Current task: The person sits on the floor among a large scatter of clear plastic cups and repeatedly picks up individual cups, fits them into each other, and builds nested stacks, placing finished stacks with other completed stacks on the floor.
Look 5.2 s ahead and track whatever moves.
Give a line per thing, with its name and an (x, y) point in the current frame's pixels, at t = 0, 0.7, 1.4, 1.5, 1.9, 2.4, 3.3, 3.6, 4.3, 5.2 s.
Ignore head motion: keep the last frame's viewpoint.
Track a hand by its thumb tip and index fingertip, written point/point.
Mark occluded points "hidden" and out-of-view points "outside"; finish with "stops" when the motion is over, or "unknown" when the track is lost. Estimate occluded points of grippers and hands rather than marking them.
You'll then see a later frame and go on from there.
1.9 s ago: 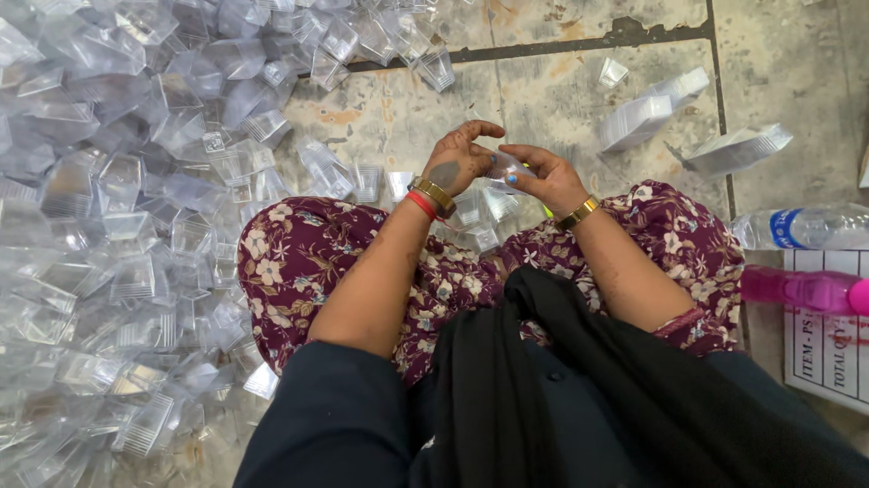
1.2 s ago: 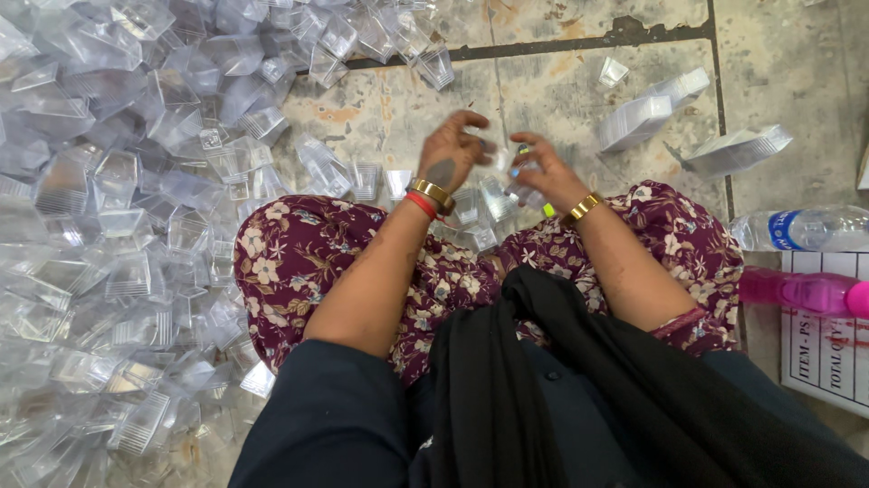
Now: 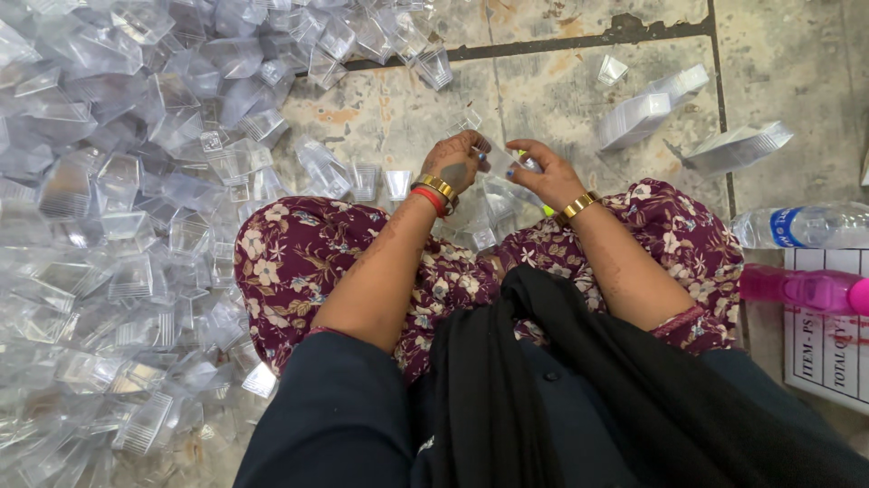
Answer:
stack of clear plastic cups: (524, 178) (511, 171) (518, 173) (519, 168) (548, 157) (536, 166) (527, 158) (516, 154) (520, 149) (569, 180)
left hand: (476, 149)/(486, 147) (486, 155)/(494, 151) (490, 154)/(498, 154) (489, 150)/(498, 147) (474, 98)/(488, 94) (498, 123)/(508, 122) (506, 194)/(497, 121) (476, 208)/(494, 144) (452, 198)/(479, 167) (471, 210)/(473, 188)
right hand: (511, 174)/(510, 147) (508, 174)/(497, 136) (510, 175)/(504, 138) (512, 170)/(506, 133) (558, 114)/(549, 117) (520, 154)/(525, 113) (526, 133)/(531, 116) (513, 125)/(519, 111) (515, 119)/(521, 105) (562, 146)/(569, 131)

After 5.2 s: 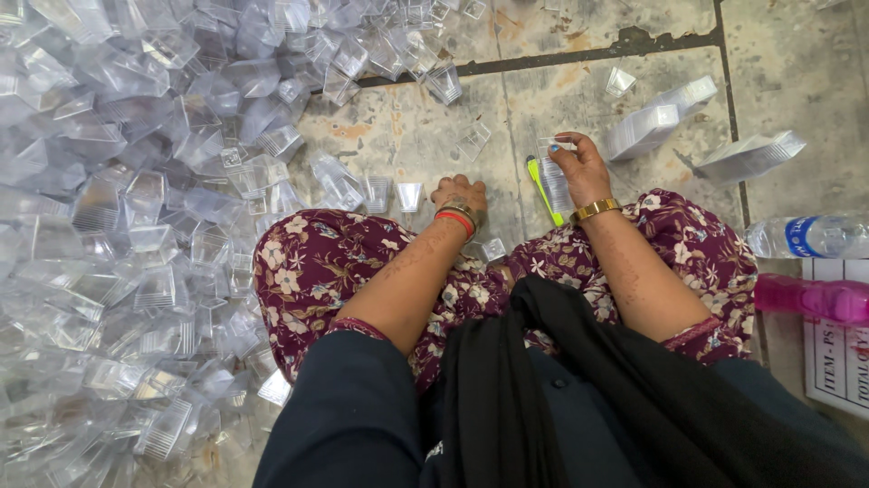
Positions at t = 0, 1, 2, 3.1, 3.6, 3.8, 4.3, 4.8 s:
stack of clear plastic cups: (557, 179) (574, 132) (560, 94) (558, 68) (562, 40) (560, 39) (569, 40) (574, 36)
clear plastic cup: hidden (530, 89) (539, 73) (543, 51) hidden hidden hidden hidden
left hand: (473, 209)/(474, 190) (507, 89)/(524, 60) (530, 64)/(538, 47) (533, 33)/(535, 21) (543, 5)/(541, 4) (539, 8)/(541, 5) (545, 16)/(549, 11) outside
right hand: (549, 150)/(554, 137) (561, 113)/(553, 104) (549, 84)/(540, 75) (556, 68)/(552, 67) (555, 39)/(555, 41) (554, 34)/(557, 18) (560, 40)/(559, 9) (573, 34)/(571, 8)

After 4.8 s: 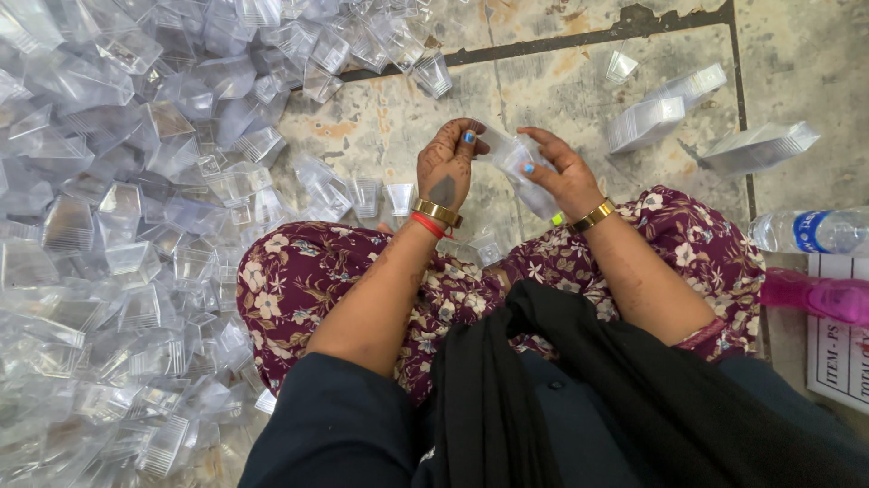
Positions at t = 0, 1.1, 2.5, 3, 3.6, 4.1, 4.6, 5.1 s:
stack of clear plastic cups: (527, 176) (469, 299) (627, 459) (617, 418) (624, 377) (599, 351) (600, 367) (585, 383)
clear plastic cup: (399, 198) hidden (583, 417) (593, 390) hidden hidden hidden hidden
left hand: (471, 131)/(479, 129) (348, 254)/(348, 246) (568, 420)/(585, 390) (574, 388)/(591, 356) (558, 328)/(574, 308) (534, 309)/(555, 288) (498, 305)/(507, 288) (477, 317)/(488, 293)
right hand: (525, 171)/(524, 133) (454, 277)/(450, 258) (596, 456)/(602, 390) (593, 407)/(598, 341) (599, 377)/(596, 322) (576, 356)/(570, 308) (635, 337)/(597, 309) (592, 341)/(572, 312)

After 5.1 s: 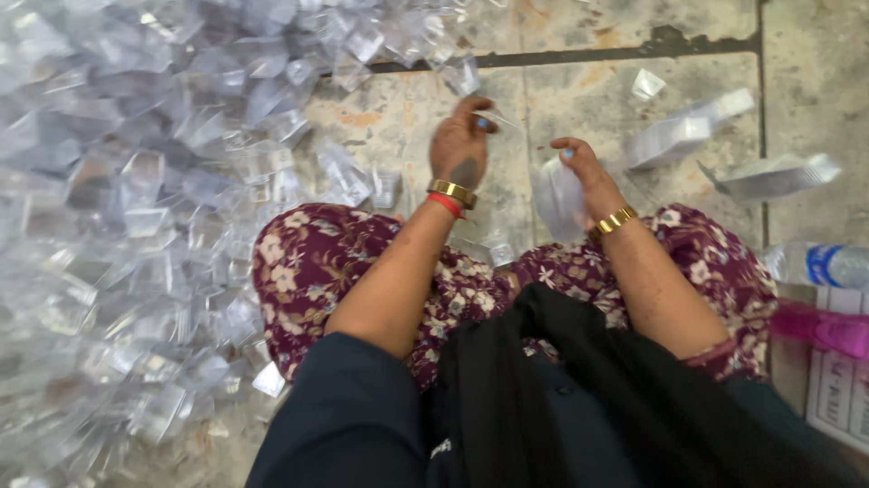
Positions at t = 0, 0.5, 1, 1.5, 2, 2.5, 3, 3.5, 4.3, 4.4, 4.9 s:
stack of clear plastic cups: (559, 198) (501, 246) (571, 301) (635, 372) (629, 375) (563, 272) (527, 205) (550, 209) (551, 221) (555, 223) (547, 231)
clear plastic cup: (384, 188) (384, 188) (411, 220) (487, 310) (472, 259) (456, 206) (449, 134) (464, 135) (504, 169) (495, 158) (526, 211)
left hand: (479, 124)/(490, 103) (471, 188)/(485, 170) (356, 240)/(310, 232) (482, 339)/(441, 289) (474, 313)/(471, 289) (431, 194)/(436, 175) (437, 130)/(435, 109) (454, 131)/(458, 121) (495, 166)/(496, 149) (488, 155)/(485, 142) (532, 213)/(511, 205)
right hand: (567, 151)/(555, 141) (492, 204)/(478, 193) (577, 255)/(554, 246) (651, 328)/(622, 314) (641, 332)/(614, 319) (572, 243)/(553, 221) (523, 181)/(516, 162) (539, 193)/(535, 172) (539, 192)/(536, 178) (542, 194)/(536, 181) (540, 228)/(532, 188)

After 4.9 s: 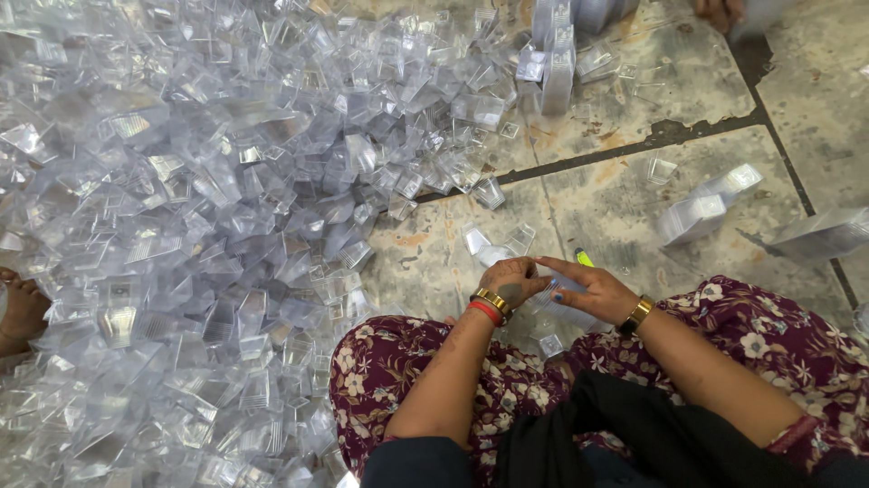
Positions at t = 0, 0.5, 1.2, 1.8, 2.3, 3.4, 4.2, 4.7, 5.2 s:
stack of clear plastic cups: (568, 298) (585, 287) (596, 317) (637, 274) (657, 263) hidden hidden hidden (701, 206)
left hand: (551, 283)/(531, 278) (503, 256)/(501, 254) (488, 290)/(491, 283) (498, 278)/(500, 271) (488, 282)/(494, 272) unknown
right hand: (555, 296)/(542, 259) (596, 243)/(579, 229) (607, 287)/(591, 285) (666, 259)/(626, 261) (709, 259)/(662, 267) unknown

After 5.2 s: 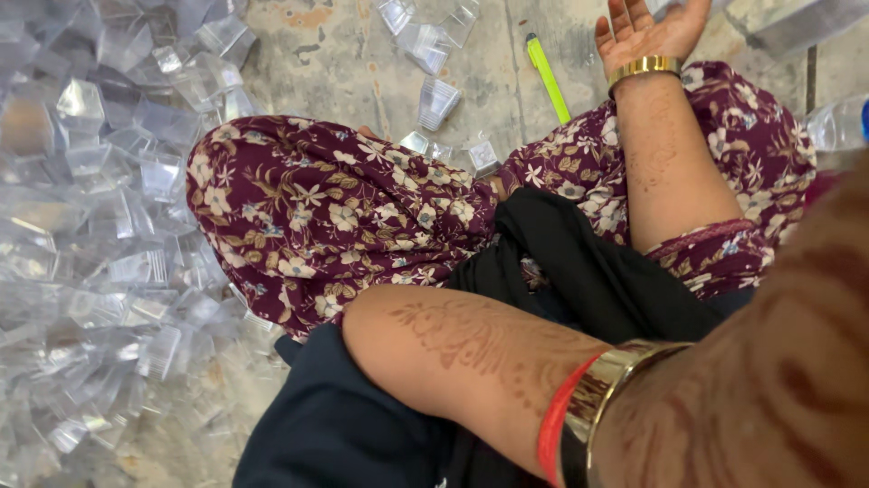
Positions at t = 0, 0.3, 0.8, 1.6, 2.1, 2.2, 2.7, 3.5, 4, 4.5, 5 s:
right hand: outside outside outside (454, 55)/outside (331, 131)/(274, 97) (319, 130)/(269, 95) (329, 68)/(305, 13) outside outside outside outside

